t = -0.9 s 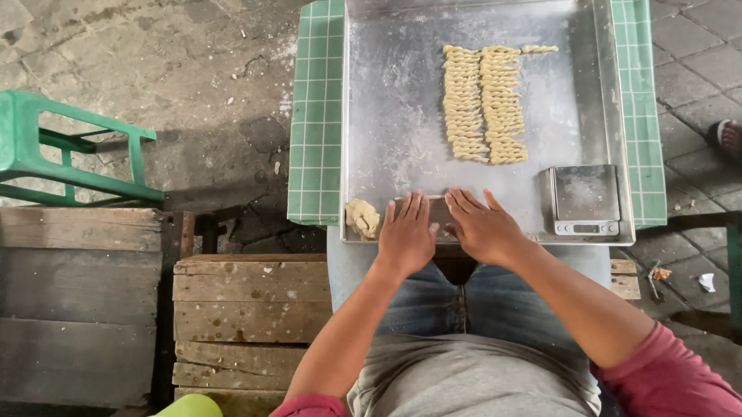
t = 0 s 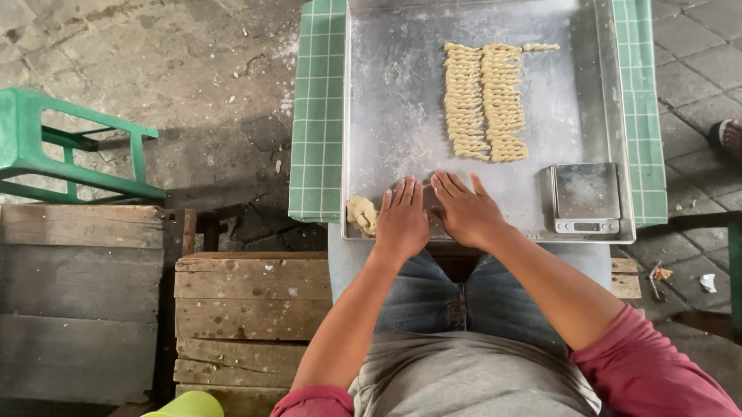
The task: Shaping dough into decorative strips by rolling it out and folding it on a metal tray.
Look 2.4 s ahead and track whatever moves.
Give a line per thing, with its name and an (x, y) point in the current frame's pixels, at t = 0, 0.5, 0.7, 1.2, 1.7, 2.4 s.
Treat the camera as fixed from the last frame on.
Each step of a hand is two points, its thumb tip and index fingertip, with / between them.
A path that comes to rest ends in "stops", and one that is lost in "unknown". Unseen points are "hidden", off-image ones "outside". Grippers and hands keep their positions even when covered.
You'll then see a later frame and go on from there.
left hand: (424, 212)/(418, 185) (427, 213)/(418, 186) (428, 216)/(420, 190) (435, 212)/(432, 184) (433, 212)/(430, 183) (399, 199)/(397, 196)
right hand: (434, 211)/(435, 183) (434, 209)/(440, 183) (438, 218)/(445, 191) (437, 217)/(445, 188) (441, 212)/(449, 184) (461, 194)/(462, 190)

